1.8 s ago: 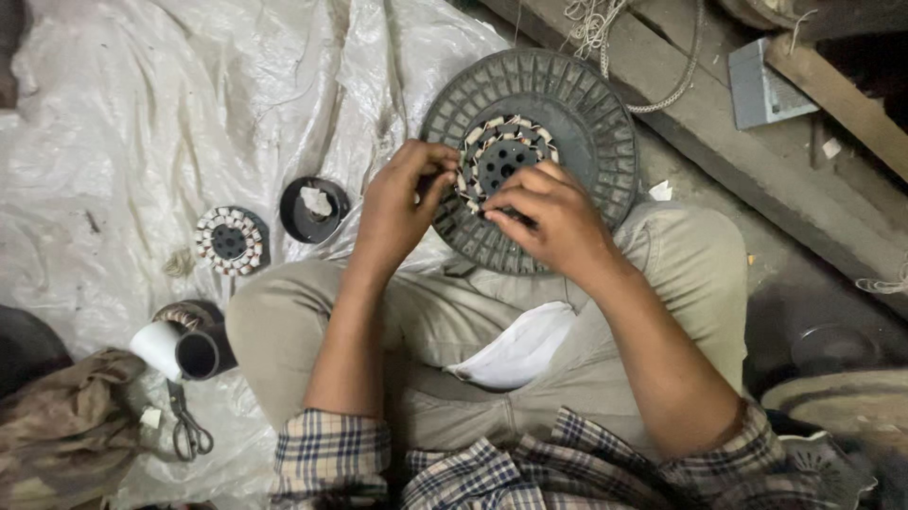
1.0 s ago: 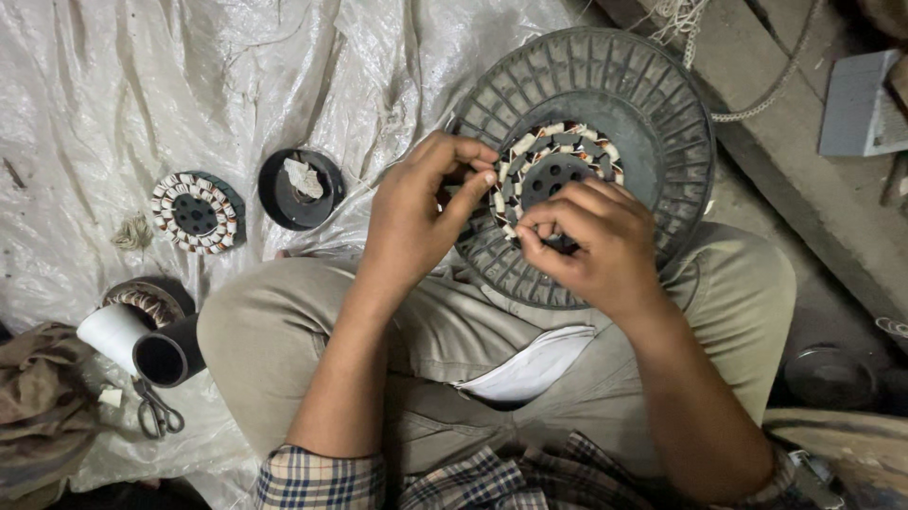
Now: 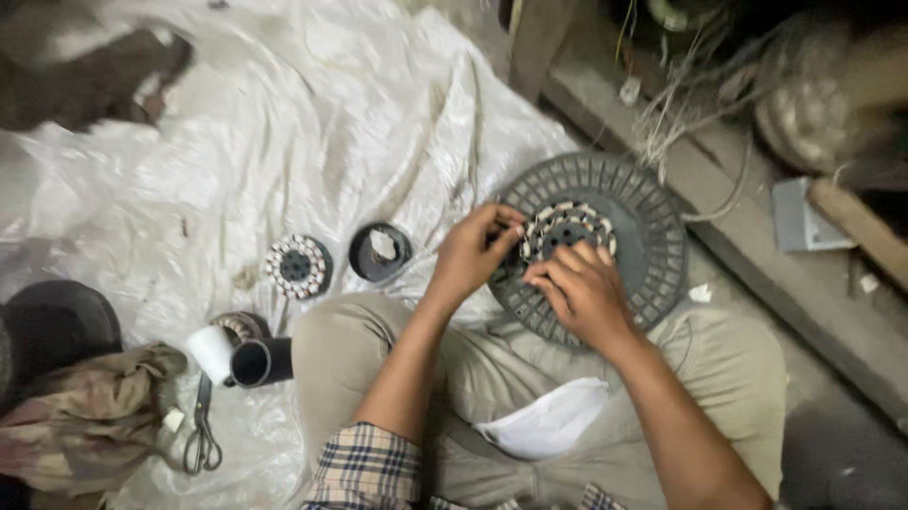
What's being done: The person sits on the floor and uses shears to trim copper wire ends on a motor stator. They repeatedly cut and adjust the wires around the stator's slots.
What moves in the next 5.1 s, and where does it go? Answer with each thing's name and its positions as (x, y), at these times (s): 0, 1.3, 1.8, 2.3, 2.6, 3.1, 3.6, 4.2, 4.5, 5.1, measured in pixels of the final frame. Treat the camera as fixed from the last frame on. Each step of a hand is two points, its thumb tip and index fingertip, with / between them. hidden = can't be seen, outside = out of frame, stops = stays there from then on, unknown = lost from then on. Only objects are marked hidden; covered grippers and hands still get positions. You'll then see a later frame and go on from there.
left hand: (518, 232)/(518, 220) (541, 270)/(553, 256) (549, 271)/(556, 257) (551, 276)/(557, 258) (555, 269)/(556, 255) (560, 270)/(559, 258) (555, 265)/(562, 257) (554, 264)/(559, 257) (555, 259)/(553, 246) (548, 234)/(542, 221)
right hand: (535, 282)/(534, 279) (564, 259)/(572, 246) (568, 261)/(576, 252) (582, 332)/(587, 277) (569, 262)/(573, 235) (570, 250)/(573, 232) stops

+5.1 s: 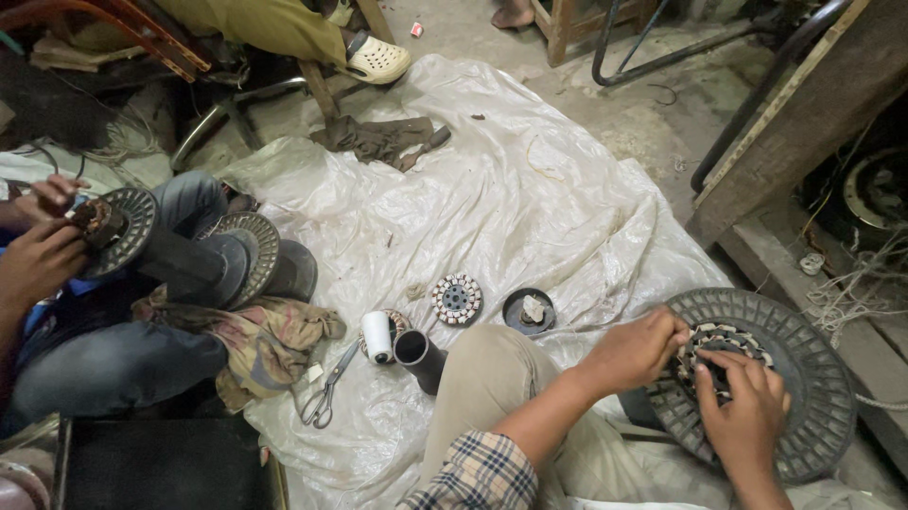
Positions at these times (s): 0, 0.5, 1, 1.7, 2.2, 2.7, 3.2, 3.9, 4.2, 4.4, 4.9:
left hand: (687, 342)/(680, 332) (680, 364)/(667, 359) (677, 352)/(669, 340) (687, 358)/(680, 348) (687, 368)/(684, 359) (686, 368)/(682, 359) (688, 367)/(684, 357) (693, 369)/(689, 361) (692, 377)/(691, 362) (688, 385)/(690, 368) (691, 375)/(692, 369)
right hand: (699, 372)/(705, 354) (693, 382)/(698, 369) (685, 387)/(697, 378) (675, 384)/(688, 383) (682, 381)/(699, 376) (679, 380)/(696, 381) (687, 380)/(702, 378) (685, 380)/(706, 376) (691, 388)/(707, 376) (715, 386)/(719, 375) (730, 373)/(718, 375)

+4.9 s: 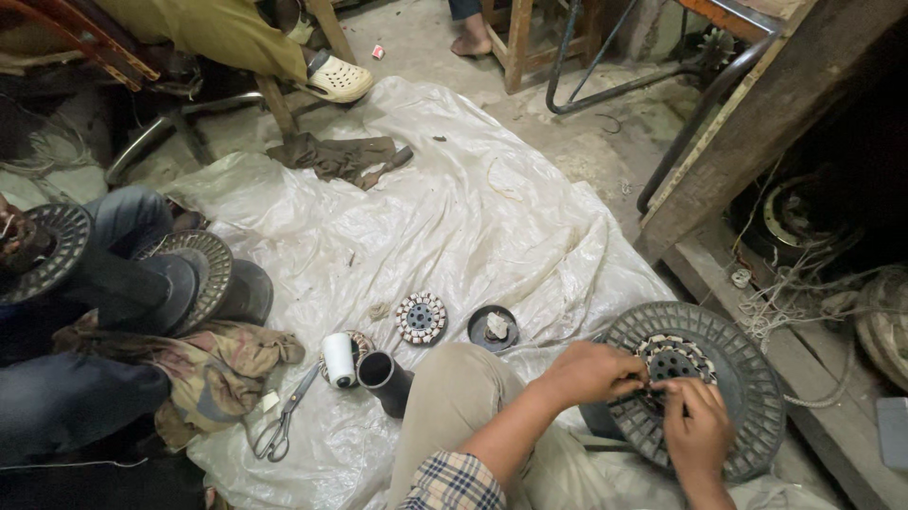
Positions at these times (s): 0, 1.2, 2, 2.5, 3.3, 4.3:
metal shears: (285, 415) (285, 415) (285, 415) (285, 415) (285, 415) (333, 427)
left hand: (638, 387)/(638, 382) (621, 345)/(618, 338) (408, 363)/(402, 348) (366, 340)/(373, 338) (322, 451)/(303, 446) (346, 441)/(346, 428)
right hand: (672, 384)/(662, 386) (671, 379)/(661, 384) (638, 384)/(650, 383) (642, 372)/(660, 377) (661, 369)/(672, 373) (681, 391)/(684, 391)

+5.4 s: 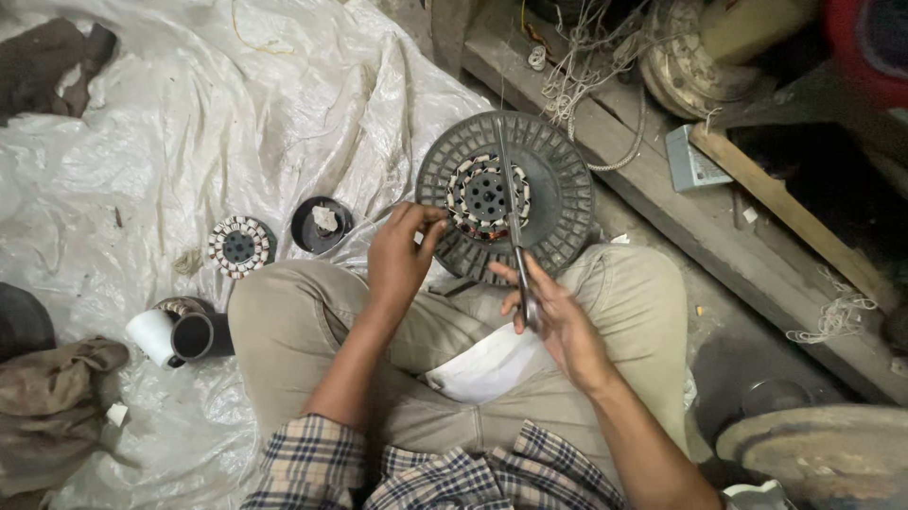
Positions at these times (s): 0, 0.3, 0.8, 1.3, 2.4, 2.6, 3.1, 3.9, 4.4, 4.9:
metal shears: (518, 248) (533, 263) (502, 296) (501, 296) (515, 313) (523, 312) (512, 302) (519, 306) (508, 295) (511, 302)
left hand: (444, 225)/(440, 216) (449, 221)/(443, 206) (469, 248)/(443, 176) (465, 246)/(443, 174) (467, 239)/(447, 182) (463, 233)/(446, 211) (460, 238)/(450, 231) (454, 231)/(447, 225) (454, 231)/(449, 206) (455, 231)/(453, 199)
right hand: (553, 290)/(519, 253) (532, 312)/(513, 273) (560, 337)/(512, 347) (553, 330)/(515, 347) (529, 391)/(533, 343) (557, 374)/(541, 351) (539, 366)/(527, 347) (552, 385)/(537, 350) (547, 354)/(533, 349) (552, 353)/(531, 356)

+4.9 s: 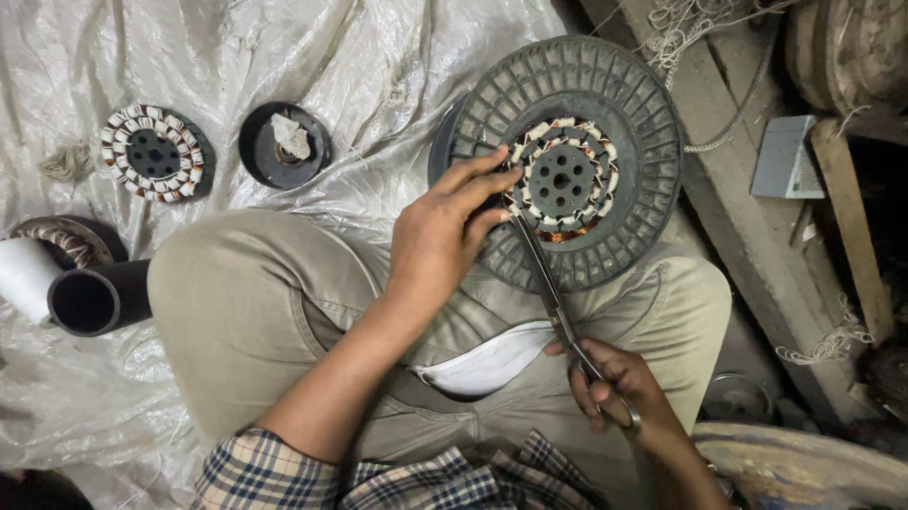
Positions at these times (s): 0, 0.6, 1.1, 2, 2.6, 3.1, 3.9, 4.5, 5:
metal shears: (562, 322) (550, 316) (565, 310) (587, 294) (622, 229) (602, 288) (589, 287) (603, 282) (578, 327)
left hand: (508, 217)/(517, 172) (509, 221)/(518, 175) (509, 218)/(519, 176) (507, 215)/(520, 172) (494, 205)/(518, 175) (501, 204)/(516, 174) (503, 211)/(517, 178) (506, 213)/(521, 183) (515, 234)/(525, 216)
right hand: (597, 387)/(549, 352) (526, 379)/(564, 357) (581, 389)/(576, 359) (575, 339)/(616, 316) (674, 258)/(683, 224) (598, 360)/(636, 303) (578, 353)/(625, 313) (632, 341)/(644, 287) (613, 407)/(569, 369)

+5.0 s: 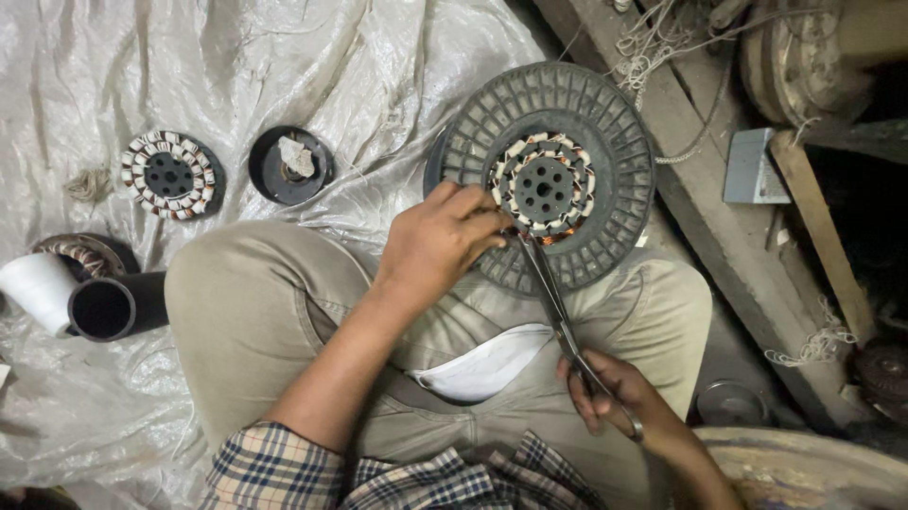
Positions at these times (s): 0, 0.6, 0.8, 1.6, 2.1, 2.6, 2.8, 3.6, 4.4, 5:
metal shears: (566, 333) (564, 320) (564, 319) (559, 317) (557, 315) (556, 316) (557, 319) (556, 322) (549, 311) (547, 307)
left hand: (500, 241)/(508, 224) (490, 233)/(508, 220) (501, 213)/(497, 203) (511, 247)/(514, 230) (501, 233)/(501, 216) (505, 234)/(511, 224) (500, 235)/(511, 227) (504, 215)/(497, 201) (495, 224)/(488, 216) (489, 233)/(485, 224)
right hand: (602, 405)/(561, 377) (585, 379)/(552, 357) (583, 379)/(552, 358) (578, 375)/(549, 357) (578, 378)/(547, 356) (579, 381)/(546, 358) (571, 376)/(545, 358) (563, 371)/(545, 361) (554, 361)/(538, 354) (553, 365)/(539, 353)

